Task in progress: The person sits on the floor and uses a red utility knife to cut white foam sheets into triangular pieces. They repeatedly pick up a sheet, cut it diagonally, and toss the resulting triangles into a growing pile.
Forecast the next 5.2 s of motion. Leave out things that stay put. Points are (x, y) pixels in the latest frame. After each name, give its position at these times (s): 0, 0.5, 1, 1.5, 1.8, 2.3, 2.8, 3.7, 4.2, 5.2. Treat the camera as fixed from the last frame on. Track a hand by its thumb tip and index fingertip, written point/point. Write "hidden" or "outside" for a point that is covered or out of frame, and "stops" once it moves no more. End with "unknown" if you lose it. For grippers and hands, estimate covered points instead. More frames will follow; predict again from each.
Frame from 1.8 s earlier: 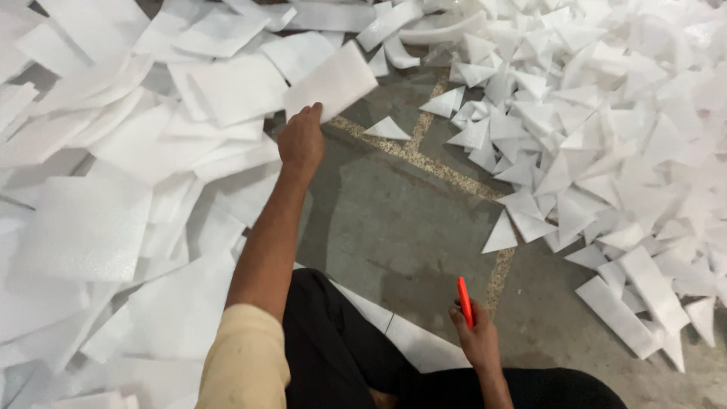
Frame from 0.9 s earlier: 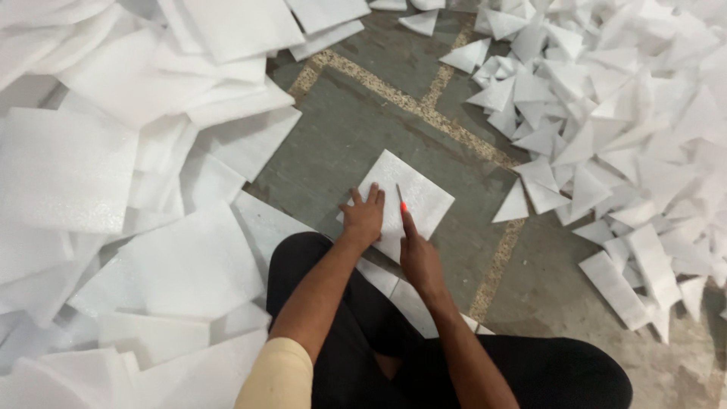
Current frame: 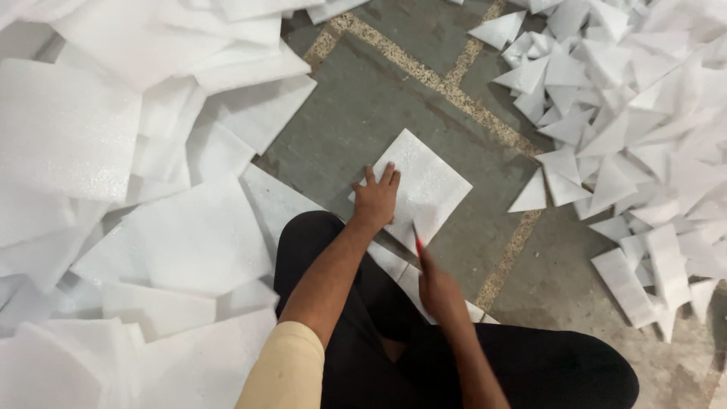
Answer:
red utility knife: (419, 244) (419, 238) (412, 146) (421, 272) (421, 237) (418, 164) (420, 274) (422, 160) (424, 169) (484, 211)
white foam sheet: (411, 191) (412, 190) (412, 192) (413, 191) (416, 185) (414, 189) (413, 180) (417, 186) (418, 184) (434, 210)
left hand: (390, 220)/(397, 170) (394, 215)/(392, 175) (396, 218)/(393, 174) (397, 219)/(395, 174) (402, 218)/(391, 182) (395, 215)/(396, 170) (396, 202)/(392, 178) (398, 193)/(406, 168) (399, 201)/(409, 168) (417, 196)/(403, 172)
right hand: (422, 272)/(424, 242) (420, 269)/(426, 240) (411, 168)/(415, 143) (423, 304)/(426, 272) (420, 267)/(429, 236) (413, 188)/(420, 160) (422, 308)/(429, 277) (417, 184)/(427, 158) (422, 193)/(427, 168) (464, 221)/(463, 223)

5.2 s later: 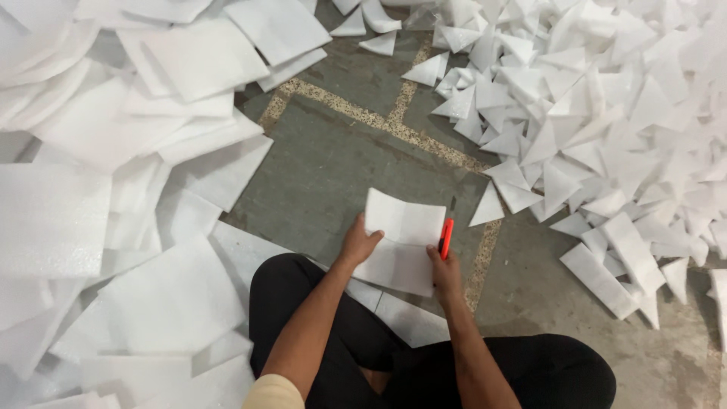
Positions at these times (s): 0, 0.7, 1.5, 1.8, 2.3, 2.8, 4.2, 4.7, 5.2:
red utility knife: (446, 235) (422, 251) (415, 280) (463, 285) (514, 286) (463, 269) (378, 229) (362, 187) (393, 295)
white foam sheet: (401, 242) (391, 256) (390, 278) (413, 294) (497, 233) hidden hidden hidden hidden
white foam sheet: (207, 57) (207, 57) (207, 57) (207, 57) (207, 57) (207, 57) (364, 228) stops
left hand: (382, 232)/(366, 212) (382, 243)/(379, 223) (391, 294)/(382, 254) (395, 298)/(385, 259) (474, 247)/(503, 214) (309, 180)/(308, 163) (349, 240)/(349, 205) (357, 228)/(354, 207) (356, 225)/(354, 201)
right hand: (430, 248)/(430, 249) (401, 267)/(400, 265) (402, 297)/(412, 279) (444, 301)/(458, 293) (511, 293)/(501, 278) (445, 278)/(453, 265) (382, 261)/(385, 229) (366, 210)/(365, 186) (400, 325)/(400, 295)

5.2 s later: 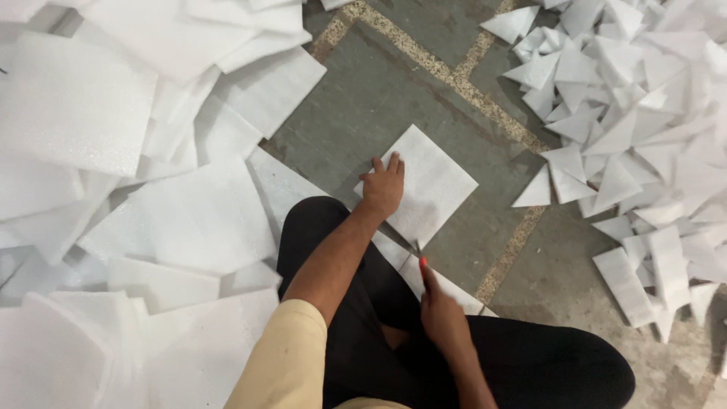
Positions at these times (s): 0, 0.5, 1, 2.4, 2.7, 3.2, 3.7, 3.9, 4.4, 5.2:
red utility knife: (423, 265) (427, 226) (432, 149) (429, 163) (427, 181) (429, 258) (433, 167) (430, 155) (426, 257) (494, 212)
white foam sheet: (417, 187) (423, 188) (425, 188) (422, 185) (423, 187) (429, 183) (422, 179) (422, 179) (426, 180) (444, 212)
left hand: (395, 185)/(399, 158) (396, 209)/(409, 168) (405, 216)/(404, 168) (403, 216)/(405, 167) (407, 217)/(408, 167) (406, 194)/(405, 191) (410, 204)/(412, 161) (409, 202)/(412, 160) (413, 201)/(414, 160) (435, 198)/(425, 180)
right hand: (425, 296)/(429, 266) (428, 260)/(436, 232) (429, 177)/(435, 151) (425, 190)/(433, 164) (427, 202)/(432, 179) (427, 291)/(436, 259) (430, 196)/(438, 169) (426, 182)/(434, 156) (426, 282)/(435, 254) (475, 221)/(470, 221)

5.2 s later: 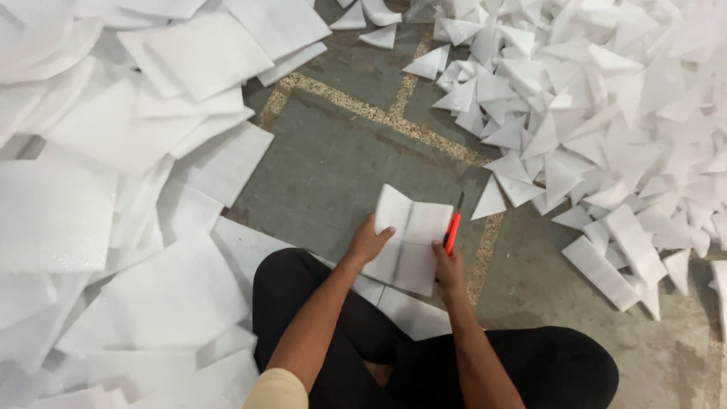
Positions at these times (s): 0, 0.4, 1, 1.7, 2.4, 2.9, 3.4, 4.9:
red utility knife: (452, 231) (436, 237) (412, 275) (454, 277) (514, 278) (474, 264) (474, 268) (517, 308)
white foam sheet: (407, 241) (406, 237) (393, 270) (421, 293) hidden hidden hidden hidden
white foam sheet: (168, 298) (168, 298) (168, 298) (168, 298) (168, 298) (179, 302) (337, 185) (599, 57)
left hand: (393, 230)/(382, 215) (394, 232)/(397, 222) (396, 279)/(395, 265) (404, 297)/(395, 261) (443, 226)/(444, 186) (209, 268)/(190, 231) (300, 160)/(280, 143) (583, 76)/(571, 80)
right hand: (436, 243)/(433, 244) (418, 247)/(419, 242) (395, 293)/(409, 268) (442, 296)/(457, 281) (500, 270)/(496, 269) (454, 273)/(456, 268) (457, 279)/(460, 268) (512, 317)/(532, 312)

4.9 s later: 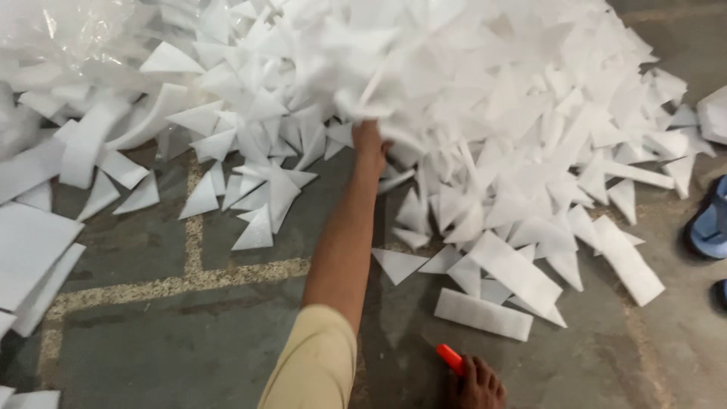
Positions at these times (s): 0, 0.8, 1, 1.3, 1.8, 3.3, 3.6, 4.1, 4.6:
red utility knife: (451, 359) (453, 357) (455, 355) (457, 334) (314, 366) outside outside (242, 352) (229, 335)
white foam sheet: (363, 97) (232, 262) (338, 179) (316, 250) (232, 392) (240, 383) (247, 367) (244, 384) (253, 378)
left hand: (370, 111)/(369, 115) (219, 272)/(224, 263) (328, 196)/(331, 192) (305, 268)/(304, 256) outside outside/(228, 361) (252, 390)/(246, 375) outside/(231, 364) (268, 405)/(239, 360)
right hand: (451, 373)/(466, 356) (451, 364)/(466, 345) (453, 361)/(469, 344) (458, 346)/(468, 326) (315, 391)/(314, 358) outside outside (254, 379)/(243, 348) (241, 356)/(233, 328)

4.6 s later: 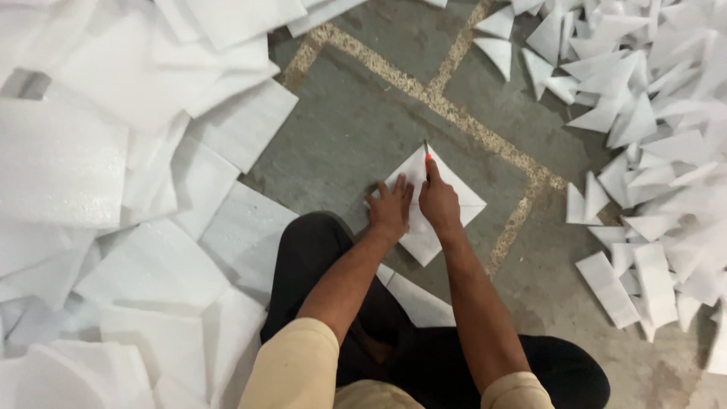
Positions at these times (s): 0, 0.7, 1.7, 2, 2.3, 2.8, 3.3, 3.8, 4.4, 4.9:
red utility knife: (428, 160) (434, 256) (422, 289) (428, 259) (432, 204) (428, 175) (456, 256) (482, 241) (478, 236) (449, 245)
white foam sheet: (426, 204) (425, 198) (423, 206) (419, 187) (422, 199) (422, 197) (429, 203) (436, 230) (433, 224) (424, 231)
left hand: (407, 229)/(410, 183) (411, 227)/(404, 189) (406, 227)/(405, 187) (407, 220)/(405, 196) (400, 213)/(412, 180) (402, 208)/(410, 181) (403, 215)/(420, 196) (415, 219)/(403, 190) (419, 230)/(412, 213) (409, 233)/(409, 219)
right hand: (427, 183)/(432, 158) (431, 284)/(442, 254) (423, 317)/(427, 285) (427, 290)/(437, 259) (428, 229)/(437, 201) (425, 200)/(431, 176) (449, 279)/(456, 272) (465, 248)/(464, 248) (460, 245)/(458, 238) (438, 247)/(433, 258)

